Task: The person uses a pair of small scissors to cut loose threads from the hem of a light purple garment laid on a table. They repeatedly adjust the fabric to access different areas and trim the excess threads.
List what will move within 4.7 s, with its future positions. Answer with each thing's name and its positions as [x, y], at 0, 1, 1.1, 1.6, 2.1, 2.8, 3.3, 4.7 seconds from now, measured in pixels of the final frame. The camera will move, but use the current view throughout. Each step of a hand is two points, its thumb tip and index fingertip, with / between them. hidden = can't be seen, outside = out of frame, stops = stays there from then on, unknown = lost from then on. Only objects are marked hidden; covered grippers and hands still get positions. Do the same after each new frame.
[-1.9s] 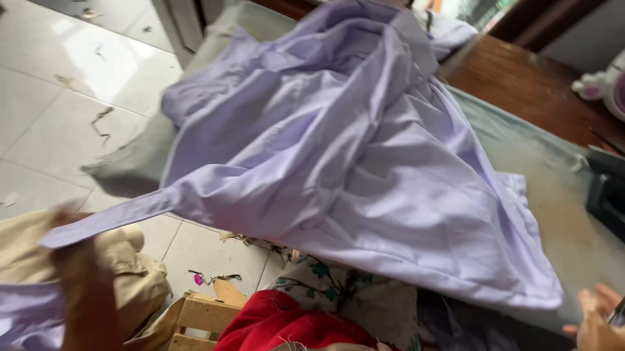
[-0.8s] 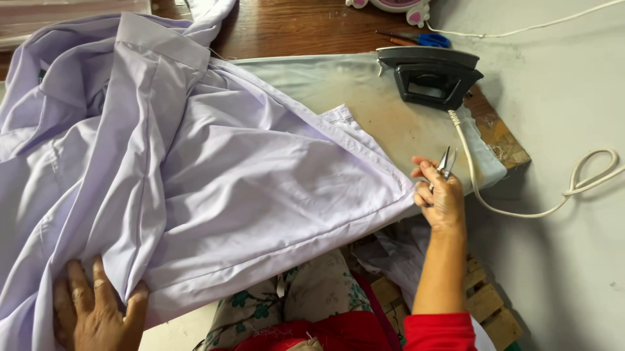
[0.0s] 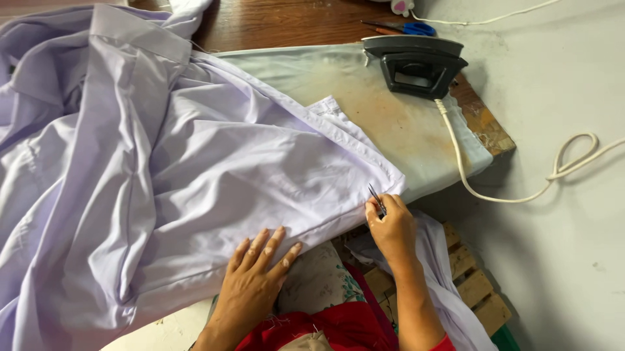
light purple shirt: [161, 175] [132, 197] [150, 194] [164, 186] [162, 205] [156, 174] [156, 153] [148, 177]
small black thread scissors: [377, 202] [334, 216] [337, 196] [334, 172] [350, 159] [353, 104] [276, 125] [309, 139]
left hand: [285, 273]/[299, 245] [280, 285]/[280, 280] [279, 275]/[285, 259] [130, 129]/[130, 126] [145, 252]/[156, 238] outside [44, 193]/[40, 184] [129, 244]/[100, 229]
right hand: [371, 206]/[373, 208] [321, 220]/[314, 215] [324, 198]/[317, 195] [324, 172]/[318, 174] [334, 161]/[331, 158] [342, 117]/[349, 118] [259, 126]/[269, 119] [295, 144]/[296, 146]

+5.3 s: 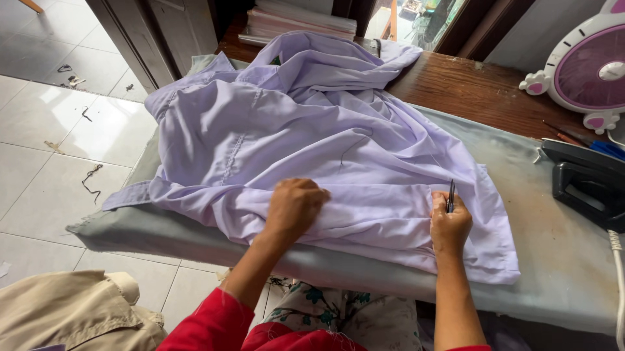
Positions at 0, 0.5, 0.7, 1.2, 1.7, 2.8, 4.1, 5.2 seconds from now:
light purple shirt: [317, 161] [318, 159] [318, 155] [310, 159] [312, 158] [318, 158] [320, 155] [301, 164]
small black thread scissors: [450, 197] [453, 199] [452, 199] [450, 197] [450, 197] [456, 200] [445, 254] [377, 247]
left hand: [322, 195]/[320, 202] [320, 226]/[318, 226] [309, 280]/[291, 289] [344, 164]/[342, 159] [325, 155]/[324, 155] [237, 259]/[233, 279] [304, 174]/[288, 178] [342, 228]/[341, 223]
right hand: [437, 196]/[435, 197] [438, 197]/[436, 197] [439, 196]/[434, 199] [438, 196]/[434, 197] [437, 195]/[434, 196] [442, 196]/[437, 199] [422, 259]/[427, 258] [364, 249]/[362, 256]

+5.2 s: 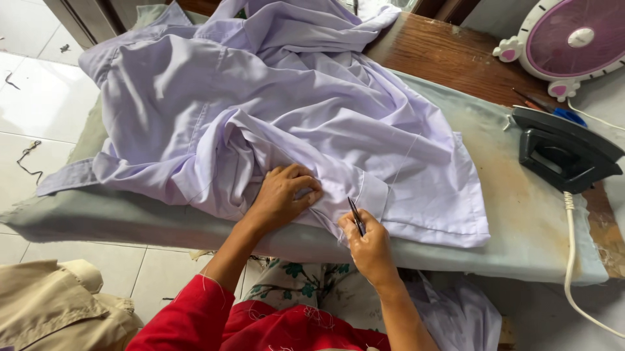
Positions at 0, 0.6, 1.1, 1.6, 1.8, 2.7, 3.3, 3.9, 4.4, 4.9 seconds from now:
light purple shirt: [273, 132] [279, 121] [276, 120] [280, 119] [280, 119] [289, 123] [287, 123] stops
small black thread scissors: [356, 217] [403, 176] [497, 275] [445, 272] [411, 251] [369, 237] [369, 194] [373, 226] [394, 184] [390, 184]
left hand: [320, 200]/[319, 194] [329, 224]/[329, 218] [330, 222]/[327, 218] [350, 260]/[356, 226] [361, 248]/[364, 237] [325, 177]/[311, 190] [321, 161]/[321, 151] [348, 193]/[339, 169] [338, 182]/[344, 181] [351, 194]/[352, 191]
right hand: [343, 220]/[342, 227] [387, 180]/[392, 184] [461, 268]/[455, 270] [423, 272]/[416, 269] [392, 249]/[385, 248] [351, 237]/[357, 232] [361, 198]/[366, 190] [362, 234]/[361, 234] [377, 188]/[372, 178] [374, 186]/[371, 177]

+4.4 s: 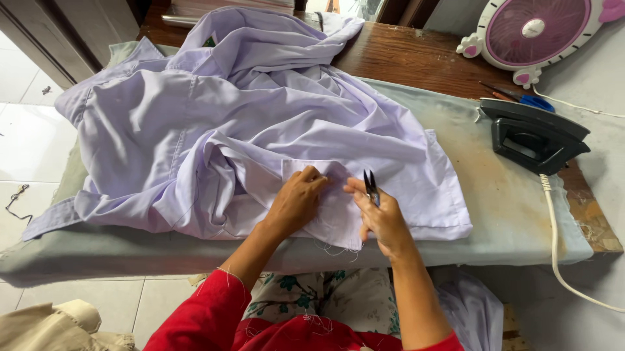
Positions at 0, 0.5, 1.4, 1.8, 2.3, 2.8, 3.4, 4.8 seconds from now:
small black thread scissors: [371, 188] [369, 189] [342, 198] [339, 195] [348, 206] [348, 207] [343, 202] [369, 252]
left hand: [319, 193]/[325, 191] [334, 203]/[334, 199] [327, 187]/[326, 187] [327, 188]/[327, 188] [327, 190]/[328, 188] [329, 194]/[328, 192] [328, 195]/[328, 192] [331, 266]/[327, 263]
right hand: [355, 194]/[350, 185] [353, 193]/[350, 184] [345, 207]/[343, 191] [344, 204]/[343, 194] [350, 212]/[347, 199] [349, 214]/[346, 200] [349, 210]/[344, 201] [356, 250]/[360, 247]

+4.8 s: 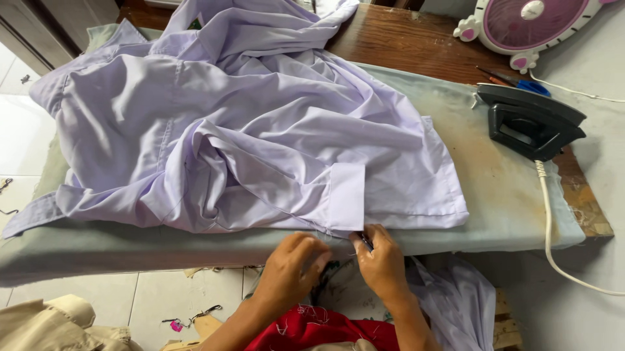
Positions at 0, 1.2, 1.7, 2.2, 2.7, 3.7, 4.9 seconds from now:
small black thread scissors: [365, 239] [343, 233] [339, 233] [332, 234] [337, 241] [340, 237] [349, 230]
left hand: [327, 254]/[323, 251] [316, 226]/[318, 218] [319, 221]/[315, 226] [321, 219]/[316, 225] [320, 219]/[316, 225] [318, 230]/[310, 231] [310, 258]/[305, 249]
right hand: [352, 237]/[356, 234] [347, 242]/[342, 223] [344, 241]/[339, 224] [341, 241]/[334, 228] [341, 247]/[332, 233] [343, 242]/[336, 228] [345, 235]/[340, 220]

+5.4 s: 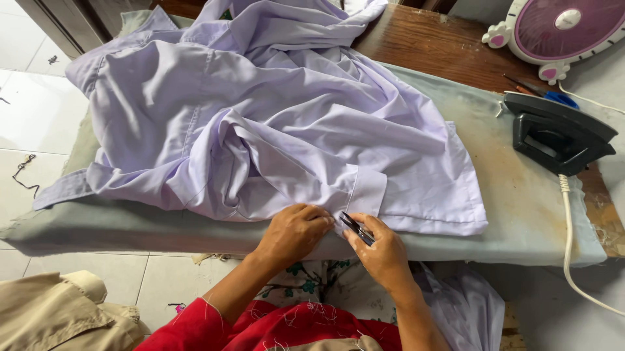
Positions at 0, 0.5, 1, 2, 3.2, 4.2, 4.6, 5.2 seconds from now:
light purple shirt: [273, 127] [275, 126] [275, 126] [277, 125] [286, 122] [275, 122] stops
small black thread scissors: [356, 228] [354, 232] [331, 226] [357, 229] [365, 217] [364, 210] [349, 235] [383, 228]
left hand: [327, 221]/[329, 224] [321, 215]/[318, 216] [320, 213]/[316, 215] [317, 201]/[318, 207] [339, 223]/[339, 223] [341, 223]/[340, 224] [340, 223]/[339, 225] [334, 289]/[315, 308]
right hand: [346, 235]/[349, 221] [348, 237]/[343, 220] [339, 234]/[333, 218] [338, 237]/[344, 244] [352, 218]/[350, 226] [365, 219]/[362, 208] [360, 245]/[351, 228] [371, 231]/[371, 213]

